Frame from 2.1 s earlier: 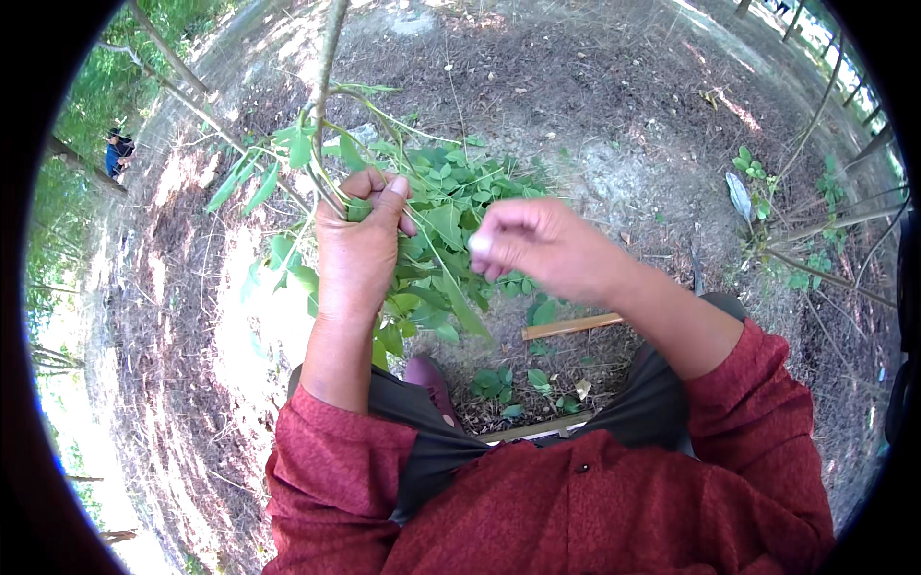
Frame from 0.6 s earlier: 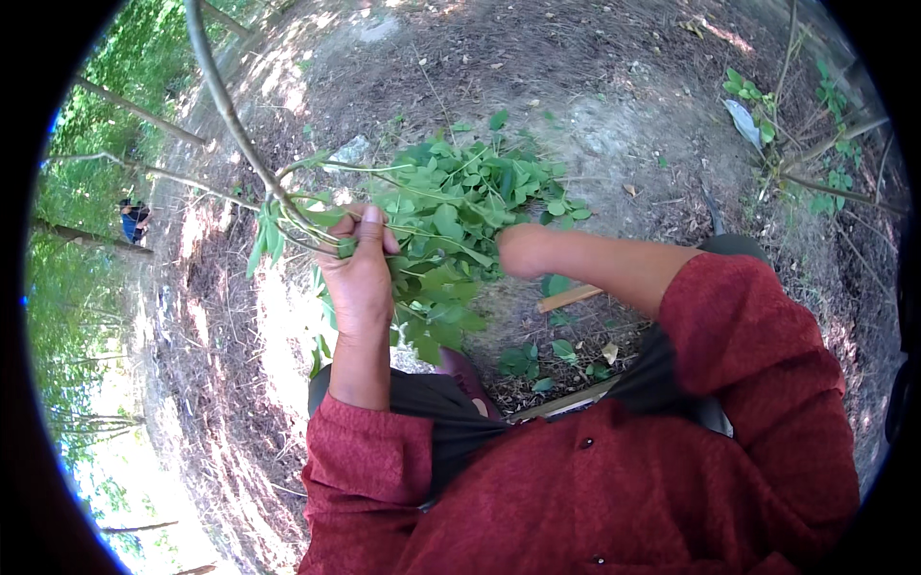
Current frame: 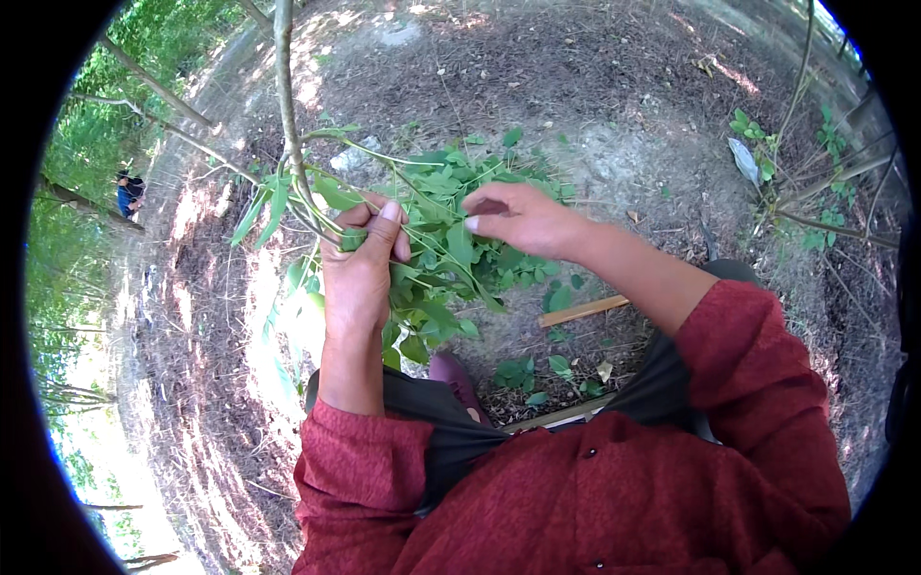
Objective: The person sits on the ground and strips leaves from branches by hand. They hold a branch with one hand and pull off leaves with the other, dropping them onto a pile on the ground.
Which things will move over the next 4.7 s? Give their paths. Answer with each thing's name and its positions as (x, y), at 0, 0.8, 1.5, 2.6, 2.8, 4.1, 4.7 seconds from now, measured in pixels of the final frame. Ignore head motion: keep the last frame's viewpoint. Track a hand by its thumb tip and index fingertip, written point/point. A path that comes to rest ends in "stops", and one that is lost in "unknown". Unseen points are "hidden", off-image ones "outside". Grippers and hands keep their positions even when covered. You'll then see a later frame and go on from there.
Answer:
leafy branch: (314, 208) (319, 210) (299, 209) (286, 205) (282, 201) (266, 217) (264, 218)
left hand: (395, 206)/(399, 213) (418, 217)/(413, 219) (402, 202)/(414, 221) (355, 200)/(377, 227) (357, 198)/(381, 225) (353, 199)/(369, 227) (355, 198)/(370, 228)
right hand: (471, 226)/(469, 212) (463, 245)/(469, 257) (469, 252)/(477, 256) (456, 218)/(439, 185) (450, 233)/(423, 199) (570, 75)/(547, 87) (485, 242)/(478, 242)

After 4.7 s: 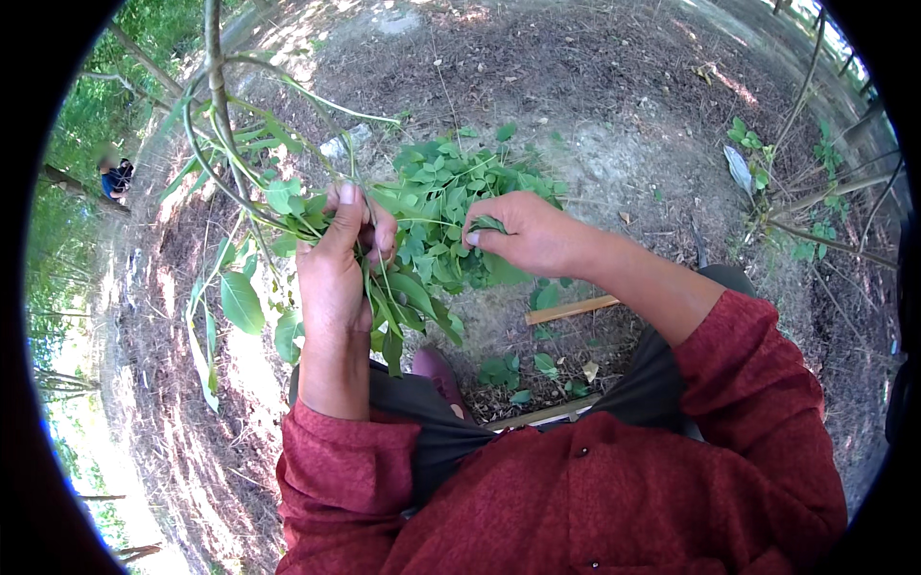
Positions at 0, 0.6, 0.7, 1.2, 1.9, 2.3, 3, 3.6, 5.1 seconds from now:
leafy branch: (250, 201) (198, 221) (223, 210) (287, 176) (439, 214) (552, 168) (551, 205) (597, 187) (542, 252)
left hand: (347, 184)/(362, 216) (316, 192)/(331, 215) (297, 188)/(313, 208) (379, 175)/(391, 200) (528, 254)/(512, 230) (467, 224)/(471, 215) (455, 210)/(491, 221) (414, 230)/(410, 239) (428, 227)/(445, 199)
right hand: (478, 236)/(471, 236) (536, 192)/(544, 191) (540, 176)/(546, 176) (447, 130)/(453, 105) (413, 178)/(434, 189) (541, 134)/(544, 143) (544, 151)/(541, 169) (582, 113)/(592, 152) (530, 214)/(551, 222)

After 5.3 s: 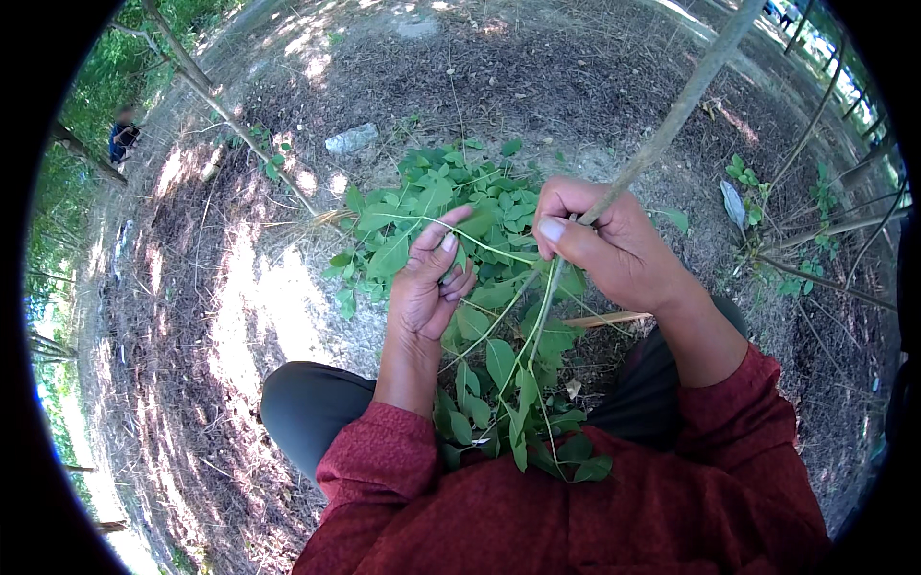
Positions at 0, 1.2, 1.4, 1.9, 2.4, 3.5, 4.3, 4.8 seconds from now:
leafy branch: (555, 264) (563, 271) (557, 272) (514, 292) (569, 285) (571, 271) (570, 282) (570, 281)
left hand: (451, 237)/(464, 213) (400, 231)/(434, 241) (439, 235)/(451, 241) (420, 249)/(426, 250) (394, 239)/(399, 243) (447, 249)/(448, 239) (382, 243)/(399, 256) (404, 232)/(414, 227)
right hand: (546, 227)/(561, 238) (554, 236)/(572, 246) (548, 237)/(567, 247) (511, 264)/(527, 267) (562, 251)/(588, 259) (564, 235)/(582, 247) (562, 251)/(588, 263) unknown

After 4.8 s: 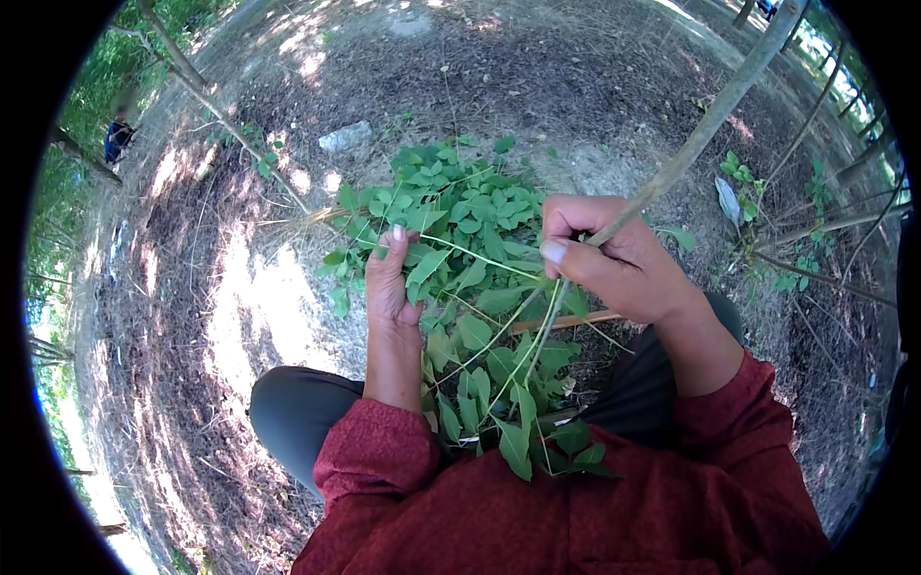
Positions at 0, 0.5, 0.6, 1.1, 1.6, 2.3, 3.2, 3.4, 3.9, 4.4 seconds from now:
leafy branch: (561, 276) (561, 274) (567, 267) (564, 268) (572, 278) (542, 268) (492, 252) (389, 182) (380, 181) (390, 179)
left hand: (396, 229)/(405, 224) (435, 238)/(446, 224) (446, 246)/(458, 235) (475, 264)/(473, 266) (371, 223)/(369, 227) (451, 242)/(447, 247) (495, 270)/(490, 267) (403, 229)/(403, 228) (387, 226)/(395, 228) (393, 227)/(403, 233)

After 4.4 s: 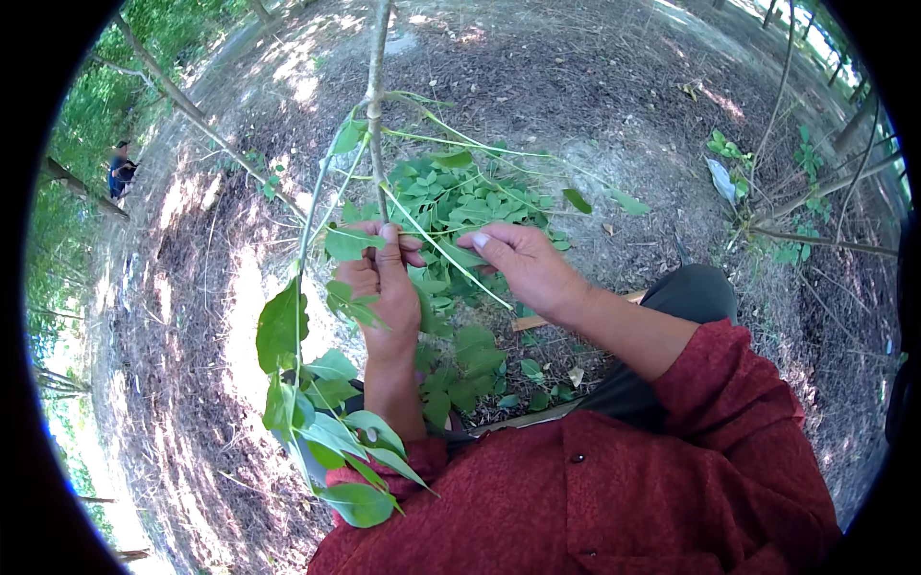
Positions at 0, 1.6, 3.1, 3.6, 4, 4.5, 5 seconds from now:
leafy branch: (380, 184) (355, 197) (385, 195) (320, 189) (321, 191) (367, 189) (388, 193)
left hand: (386, 226)/(395, 231) (400, 237)/(402, 248) (415, 236)/(421, 242) (357, 231)/(363, 241) (356, 231)/(357, 241) (405, 233)/(413, 242) (419, 235)/(426, 243)
right hand: (478, 238)/(465, 243) (497, 243)/(503, 246) (474, 251)/(473, 261) (490, 240)/(492, 254) (527, 173)/(528, 181) (489, 229)/(476, 220) (474, 241)/(475, 243)

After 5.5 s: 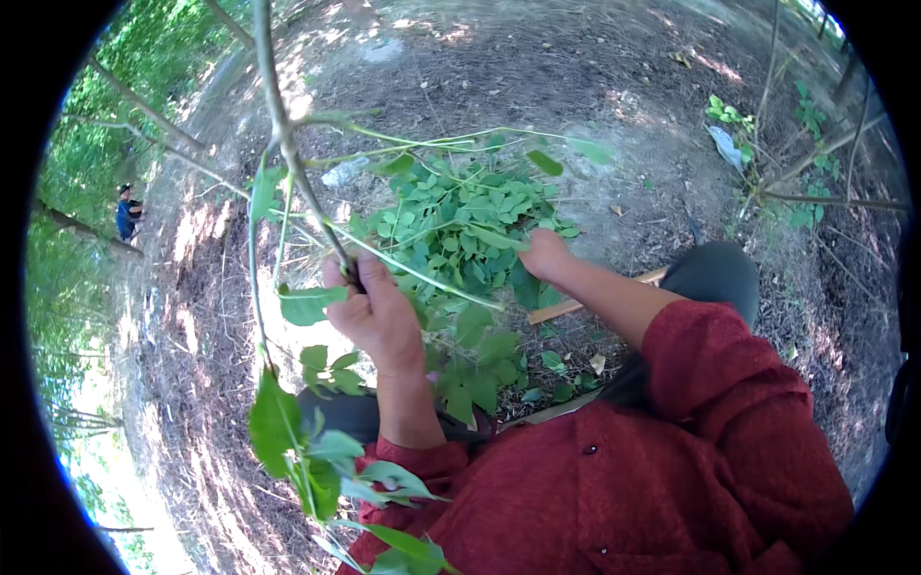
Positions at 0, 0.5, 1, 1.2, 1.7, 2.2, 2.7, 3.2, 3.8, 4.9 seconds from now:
leafy branch: (317, 213) (317, 208) (342, 210) (344, 208) (372, 213) (304, 224) (312, 205) (317, 208) (302, 223) (317, 211)
left hand: (373, 246)/(378, 259) (358, 246)/(355, 253) (380, 244)/(387, 258) (384, 245)/(392, 259) (399, 247)/(402, 259) (343, 248)/(348, 263) (353, 244)/(358, 259) (355, 251)/(352, 255) (348, 254)/(357, 266) (349, 250)/(347, 252)
right hand: (518, 250)/(523, 249) (505, 204)/(509, 212) (483, 239)/(489, 233) (481, 239)/(486, 235) (499, 236)/(501, 238) (498, 219)/(508, 205) (469, 241)/(450, 236) (469, 253)/(462, 262) (514, 257)/(514, 258) (519, 162)/(500, 162)

